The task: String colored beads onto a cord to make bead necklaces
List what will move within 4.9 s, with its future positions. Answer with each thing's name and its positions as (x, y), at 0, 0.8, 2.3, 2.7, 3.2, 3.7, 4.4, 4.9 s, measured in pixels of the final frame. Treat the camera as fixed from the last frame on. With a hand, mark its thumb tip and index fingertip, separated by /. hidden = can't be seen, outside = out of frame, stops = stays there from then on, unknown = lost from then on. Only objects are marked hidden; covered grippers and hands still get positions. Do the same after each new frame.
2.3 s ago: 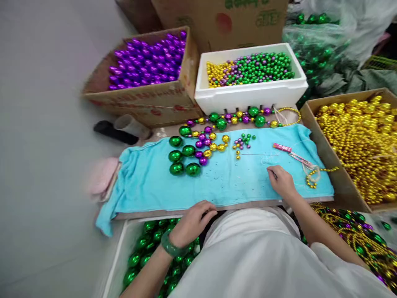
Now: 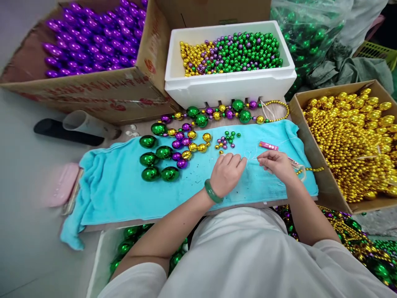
long beading needle with white thread: (252, 161) (260, 147) (243, 152) (238, 157) (238, 149) (243, 150) (236, 152) (229, 158)
small green bead: hidden hidden (226, 139) (228, 149) (244, 152) (250, 153) (244, 155) (238, 163)
left hand: (242, 165)/(244, 162) (229, 143)/(232, 141) (226, 142)/(222, 130) (230, 152)/(224, 141) (188, 139)/(187, 136) (194, 135)/(192, 133) (194, 145)/(191, 143) (184, 131)/(190, 135)
right hand: (257, 160)/(258, 161) (265, 154)/(266, 154) (258, 161)/(257, 162) (244, 164)/(244, 164) (247, 156)/(248, 158) (252, 157)/(253, 159) (247, 159)/(248, 160) (242, 166)/(242, 169)

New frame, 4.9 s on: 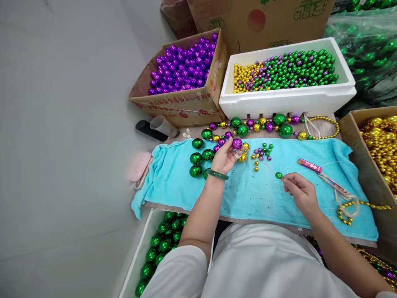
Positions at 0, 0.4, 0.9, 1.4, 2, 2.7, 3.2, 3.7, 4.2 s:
small green bead: (279, 175) (279, 176) (280, 175) (280, 174) (278, 175) (286, 181) stops
medium purple bead: (237, 143) (243, 147) (251, 152) (250, 151) (263, 164) (277, 174) (274, 174) stops
left hand: (233, 137)/(237, 141) (241, 143)/(242, 141) (250, 150)/(248, 143) (249, 150)/(251, 144) (263, 168)/(264, 154) (248, 157)/(251, 154) (246, 157)/(249, 153) stops
right hand: (284, 180)/(282, 182) (284, 181)/(283, 184) (284, 178)/(284, 181) (284, 178)/(283, 181) (282, 178)/(282, 180) (291, 185)/(290, 187) stops

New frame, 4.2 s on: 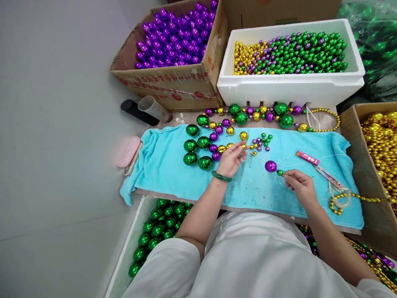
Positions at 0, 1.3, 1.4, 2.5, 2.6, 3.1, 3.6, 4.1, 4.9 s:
long beading needle with white thread: (265, 162) (249, 167) (247, 167) (249, 168) (249, 168) (252, 169) (255, 169) (256, 168) (254, 165)
small green bead: (280, 173) (266, 176) (265, 177) (264, 176) (264, 176) (265, 176) (267, 178) (269, 175) (267, 174)
medium purple bead: (271, 166) (258, 170) (257, 171) (256, 170) (256, 170) (259, 171) (262, 172) (264, 170) (261, 169)
small gold bead: (244, 147) (250, 166) (249, 167) (248, 166) (249, 166) (252, 167) (257, 169) (258, 166) (255, 165)
large green bead: (205, 163) (205, 160) (206, 157) (232, 159) (232, 159) (235, 160) (241, 163) (240, 162) (238, 159)
left hand: (243, 148)/(245, 143) (204, 161)/(204, 156) (202, 158)/(205, 156) (231, 164)/(227, 153) (233, 165)/(229, 153) (236, 169)/(231, 152) (241, 174)/(235, 154) (242, 174)/(234, 153) (239, 171)/(232, 150)
right hand: (285, 176)/(283, 179) (268, 178)/(270, 180) stops

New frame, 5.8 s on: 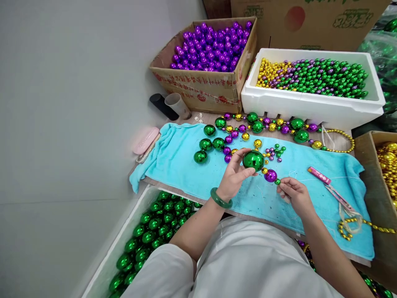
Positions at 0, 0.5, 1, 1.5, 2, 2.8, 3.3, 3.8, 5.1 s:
long beading needle with white thread: (265, 171) (264, 167) (260, 170) (264, 163) (298, 166) (337, 144) (289, 165) (284, 164) (277, 167)
medium purple bead: (270, 175) (273, 175) (273, 184) (274, 188) (269, 189) (272, 191) stops
small gold bead: (265, 171) (268, 171) hidden hidden hidden (261, 187) stops
large green bead: (253, 161) (258, 162) (264, 176) (262, 177) (264, 183) (267, 179) stops
small lilac bead: hidden hidden hidden hidden hidden hidden (271, 137) (267, 137) (289, 179)
left hand: (255, 170)/(250, 151) (258, 173)/(255, 151) (260, 160)/(263, 162) (258, 146)/(259, 146) (271, 189)/(274, 186) (281, 159)/(282, 162) (269, 137)/(272, 135) (264, 137)/(268, 136) (248, 138)/(251, 137)
right hand: (279, 183)/(280, 185) (280, 182)/(280, 175) (287, 185)/(284, 180) (269, 177)/(268, 177) (302, 174)/(299, 174) (335, 184)/(331, 180) (306, 187)/(302, 188) (301, 184)/(297, 186) (294, 185)/(291, 186)

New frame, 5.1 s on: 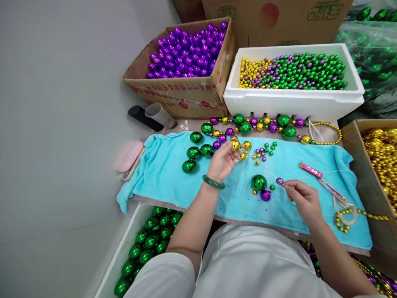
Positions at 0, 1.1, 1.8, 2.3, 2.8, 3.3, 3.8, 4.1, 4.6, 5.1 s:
long beading needle with white thread: (267, 170) (268, 172) (268, 172) (270, 171) (279, 165) (290, 161) (279, 164) (279, 164) (277, 164) (272, 164)
small lilac bead: (280, 180) (280, 180) (281, 179) (281, 179) (288, 175) (300, 176) (292, 176) (292, 177) (291, 176) (285, 176)
medium gold bead: (235, 145) (248, 155) (249, 156) (252, 159) (282, 167) (294, 167) (283, 168) (283, 168) (282, 169) (278, 168)
small green bead: hidden hidden hidden hidden hidden hidden (257, 143) (257, 143) (260, 147) (271, 162)
left hand: (233, 144)/(237, 142) (245, 153)/(249, 152) (244, 157)/(253, 150) (257, 168)/(258, 150) (267, 168)/(271, 157) (275, 155)/(278, 155) (256, 143)/(260, 139) (256, 144)/(259, 139) (260, 149)/(259, 137) (231, 162)/(229, 159)
right hand: (285, 187)/(282, 188) (285, 186)/(283, 186) (286, 185)/(284, 185) (285, 183)/(283, 184) (291, 180)/(288, 180) (304, 182)/(302, 179) (297, 181)/(295, 182) (297, 182)/(296, 183) (295, 181)/(293, 182) (288, 180)/(288, 181)

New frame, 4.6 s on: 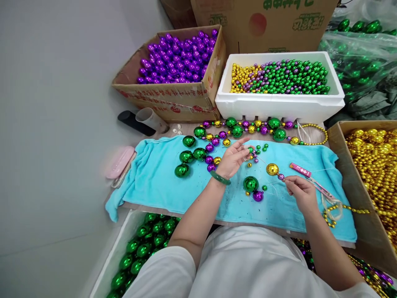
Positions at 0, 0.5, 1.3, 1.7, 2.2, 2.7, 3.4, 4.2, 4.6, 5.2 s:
long beading needle with white thread: (268, 166) (263, 166) (252, 177) (251, 178) (252, 177) (254, 178) (264, 169) (262, 168) stops
small lilac bead: (281, 176) (275, 176) (269, 185) (268, 186) (268, 184) (269, 185) (276, 181) stops
medium gold bead: (272, 170) (269, 170) (259, 180) (258, 181) (259, 180) (260, 181) (270, 174) stops
small green bead: (251, 150) (262, 164) (251, 176) (249, 177) (250, 177) (252, 178) (264, 169) (261, 168) stops
medium purple bead: (212, 167) (214, 167) (218, 166) (220, 168) (229, 170) (232, 172) (257, 163) (252, 162) stops
left hand: (250, 152)/(250, 140) (224, 165)/(222, 162) (215, 166)/(219, 160) (220, 170)/(221, 161) (232, 174)/(230, 163) (235, 177)/(233, 164) (241, 156)/(243, 157) (235, 150)/(239, 147) (237, 152)/(239, 148) (241, 157)/(240, 148)
right hand: (285, 181)/(284, 182) (279, 181)/(278, 181) (273, 189)/(273, 191) (272, 188)/(272, 191) (272, 187)/(272, 189) (273, 187)/(273, 189) (278, 183)/(278, 185) stops

